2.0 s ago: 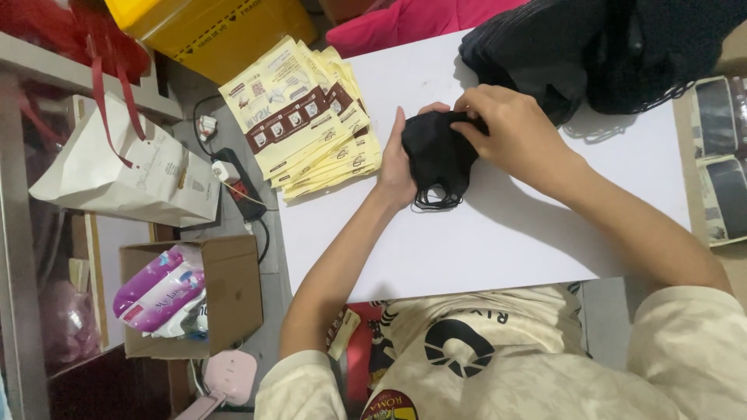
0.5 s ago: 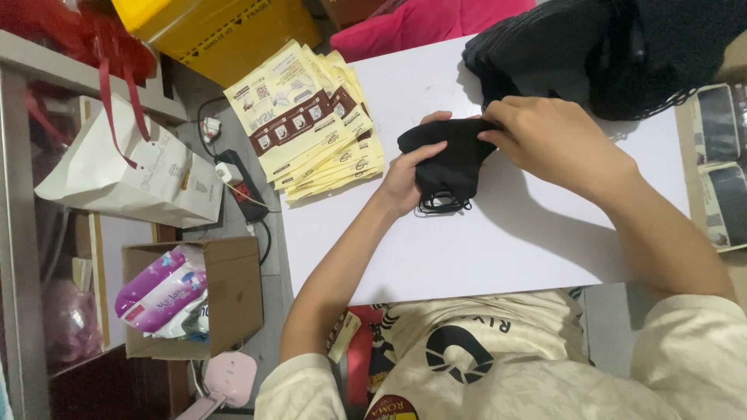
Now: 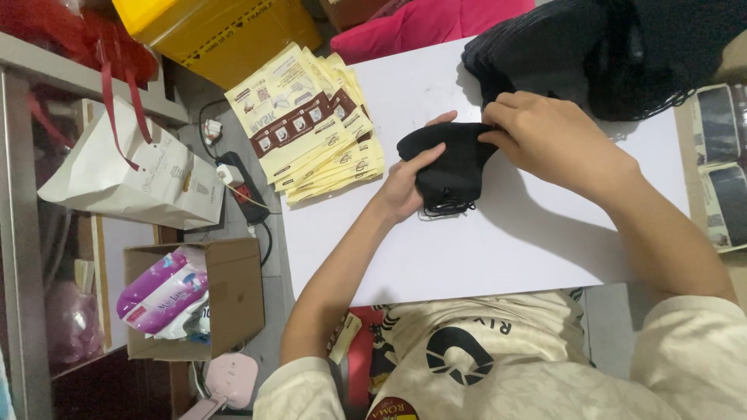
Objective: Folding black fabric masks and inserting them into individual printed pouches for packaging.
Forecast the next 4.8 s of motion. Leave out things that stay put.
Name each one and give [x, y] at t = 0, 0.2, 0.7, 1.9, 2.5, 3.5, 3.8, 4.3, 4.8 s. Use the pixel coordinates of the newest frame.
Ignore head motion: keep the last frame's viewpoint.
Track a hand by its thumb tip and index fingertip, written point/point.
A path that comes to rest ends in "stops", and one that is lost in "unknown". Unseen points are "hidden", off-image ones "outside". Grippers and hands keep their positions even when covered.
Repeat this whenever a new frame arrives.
black fabric mask: hidden hidden hidden [534, 78] [536, 81] [439, 154] hidden hidden hidden
left hand: [443, 147]/[455, 113] [443, 142]/[453, 112] [435, 138]/[444, 110] [432, 136]/[439, 108] [431, 134]/[438, 107] [391, 120]/[439, 104] [418, 123]/[440, 109] [437, 131]/[442, 114] [442, 144]/[443, 115]
right hand: [493, 135]/[498, 125] [491, 133]/[498, 118] [535, 72]/[533, 56] [549, 45]/[549, 32] [554, 40]/[558, 34] [453, 134]/[459, 111] [451, 136]/[458, 109] [460, 143]/[459, 118] [463, 136]/[461, 117]

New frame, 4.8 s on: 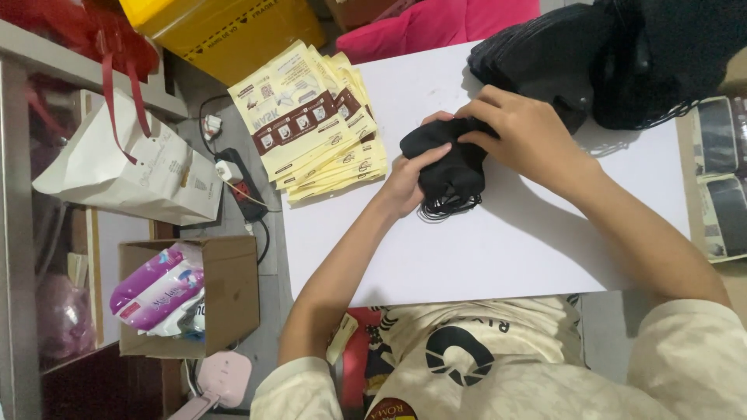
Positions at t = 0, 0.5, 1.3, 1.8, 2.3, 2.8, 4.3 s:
black fabric mask: hidden hidden hidden hidden [537, 90] [550, 95] [450, 159]
right hand: [468, 137]/[466, 118] [469, 134]/[466, 119] [555, 72]/[547, 31] [558, 65]/[552, 31] [564, 47]/[566, 44] [564, 84]/[566, 73] [476, 144]/[475, 116]

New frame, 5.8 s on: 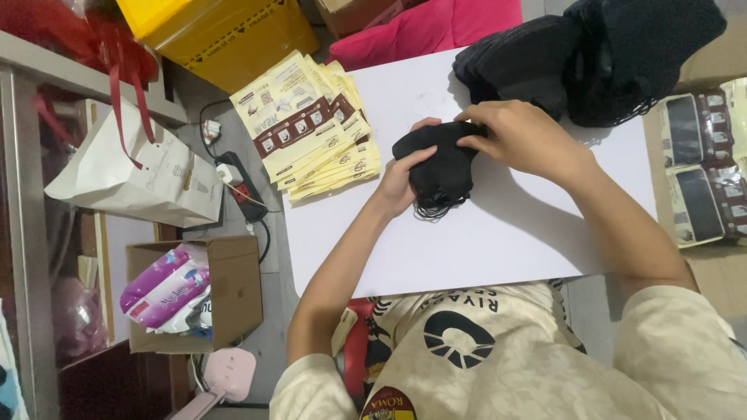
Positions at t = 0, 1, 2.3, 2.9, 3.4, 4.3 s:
black fabric mask: hidden hidden [538, 77] [472, 165] [437, 164] hidden
left hand: [434, 147]/[437, 120] [434, 150]/[441, 120] [431, 150]/[437, 119] [431, 143]/[433, 120] [387, 124]/[437, 121] [425, 141]/[431, 120]
right hand: [466, 142]/[463, 120] [543, 57]/[535, 27] [556, 40]/[555, 32] [483, 125]/[482, 133] [462, 137]/[463, 128] [467, 140]/[468, 116]

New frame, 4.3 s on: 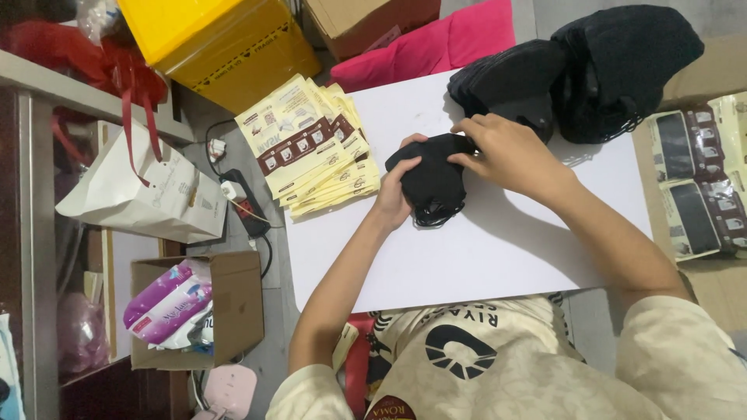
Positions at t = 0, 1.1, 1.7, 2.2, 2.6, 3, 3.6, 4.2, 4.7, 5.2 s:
black fabric mask: hidden hidden hidden [515, 98] [518, 98] [489, 138] [432, 179] hidden hidden hidden
left hand: [420, 158]/[426, 138] [425, 161]/[430, 136] [424, 160]/[430, 137] [424, 162]/[429, 138] [423, 162]/[428, 137] [423, 158]/[427, 136] [382, 143]/[427, 139] [415, 155]/[425, 139] [418, 160]/[426, 136] [422, 162]/[424, 133]
right hand: [460, 157]/[461, 134] [523, 91]/[523, 57] [525, 85]/[521, 54] [534, 70]/[536, 64] [548, 60]/[549, 50] [510, 111]/[499, 115] [451, 158]/[452, 144] [450, 156]/[454, 130] stops

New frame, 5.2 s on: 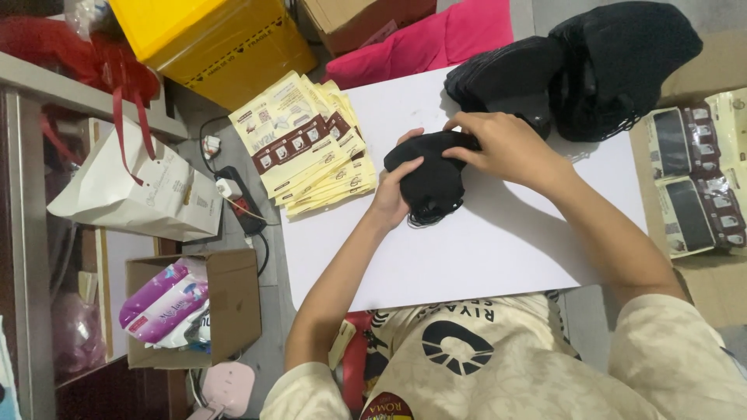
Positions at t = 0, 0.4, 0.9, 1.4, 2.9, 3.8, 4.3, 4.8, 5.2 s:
black fabric mask: hidden hidden hidden [507, 98] [430, 182] hidden hidden hidden hidden
right hand: [450, 153]/[452, 128] [472, 110]/[473, 99] [515, 81]/[507, 57] [517, 70]/[515, 69] [444, 158]/[434, 149] [447, 157]/[449, 138] [454, 153]/[456, 133] [496, 95]/[492, 76] [520, 84]/[510, 53]

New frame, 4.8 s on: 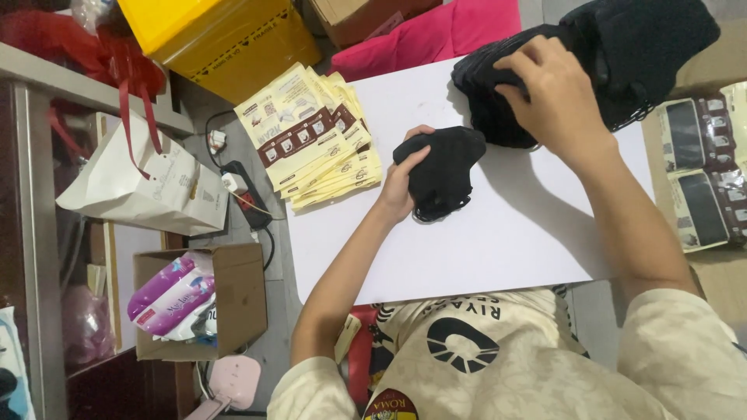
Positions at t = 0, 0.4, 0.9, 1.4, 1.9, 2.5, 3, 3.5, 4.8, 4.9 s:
black fabric mask: hidden hidden hidden [517, 90] [522, 93] [433, 172] [435, 172] hidden hidden hidden
left hand: [427, 151]/[434, 132] [428, 151]/[435, 132] [428, 151]/[435, 132] [428, 151]/[435, 131] [425, 149]/[432, 129] [421, 145]/[433, 131] [404, 140]/[435, 130] [420, 143]/[428, 130] [426, 154]/[433, 130] [427, 154]/[432, 131]
right hand: [506, 86]/[502, 67] [530, 76]/[520, 42] [529, 74]/[526, 38] [543, 56]/[543, 58] [539, 69]/[538, 58] [442, 155]/[443, 144] [441, 144]/[451, 129] [447, 152]/[450, 122] [478, 123]/[477, 100] [489, 105]/[487, 87]

